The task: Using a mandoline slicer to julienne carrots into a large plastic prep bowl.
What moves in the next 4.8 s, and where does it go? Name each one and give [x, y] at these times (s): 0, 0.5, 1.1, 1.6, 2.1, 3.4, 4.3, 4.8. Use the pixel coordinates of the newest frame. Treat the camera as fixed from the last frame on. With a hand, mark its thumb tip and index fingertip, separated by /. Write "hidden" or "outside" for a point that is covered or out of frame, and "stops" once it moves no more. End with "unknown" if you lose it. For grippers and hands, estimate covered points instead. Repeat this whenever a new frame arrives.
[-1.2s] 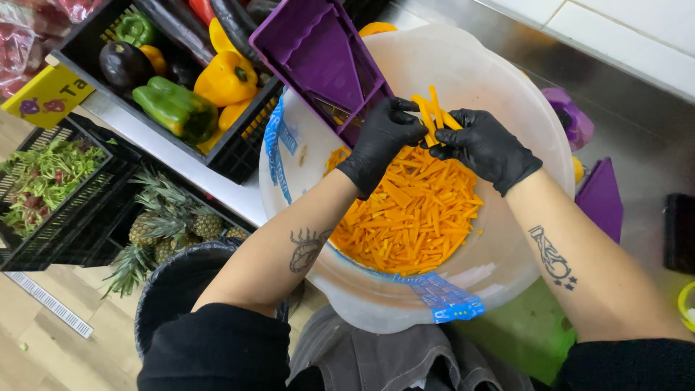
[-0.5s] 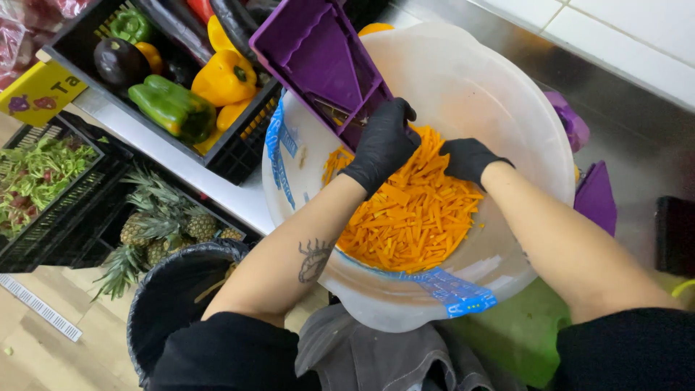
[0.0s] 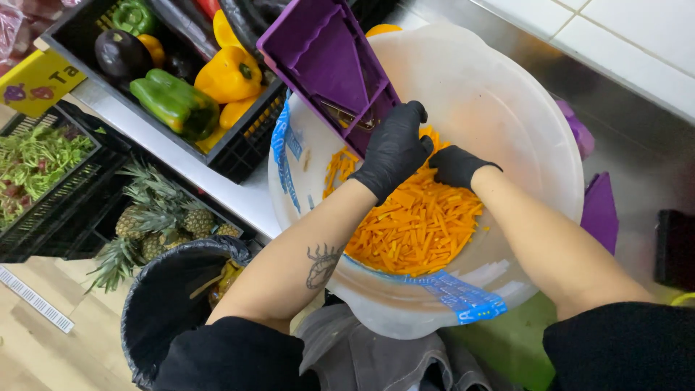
left hand: [428, 140]/[423, 116] [417, 150]/[413, 139] [410, 146]/[410, 140] [413, 144]/[419, 130] [413, 146]/[415, 134] [412, 139]/[413, 133] [425, 152]/[419, 139] [421, 145]/[426, 138]
right hand: [438, 177]/[433, 171] [431, 156]/[431, 153] [439, 143]/[435, 143] [431, 210]/[413, 178] [432, 178]/[429, 173] [441, 167]/[443, 133] [435, 157]/[435, 134] [436, 144]/[440, 133]

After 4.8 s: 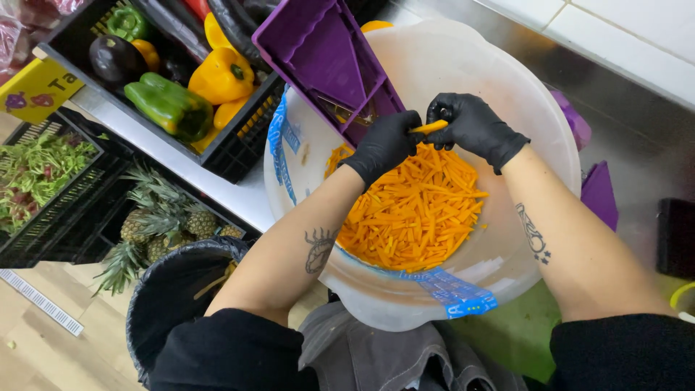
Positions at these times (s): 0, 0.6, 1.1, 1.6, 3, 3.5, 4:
thick, partly cut carrot slice: [430, 127] [425, 111] [441, 117] hidden hidden hidden hidden
left hand: [415, 139]/[419, 132] [412, 114]/[414, 100] [421, 126]/[418, 119] [415, 125]/[405, 111] [410, 119]/[402, 108] [409, 121]/[402, 108] [412, 126]/[403, 116]
right hand: [429, 137]/[433, 126] [429, 113]/[425, 102] [442, 121]/[436, 117] [446, 163]/[450, 154] [383, 229]/[345, 211] [406, 211]/[394, 208] [417, 188]/[413, 172]

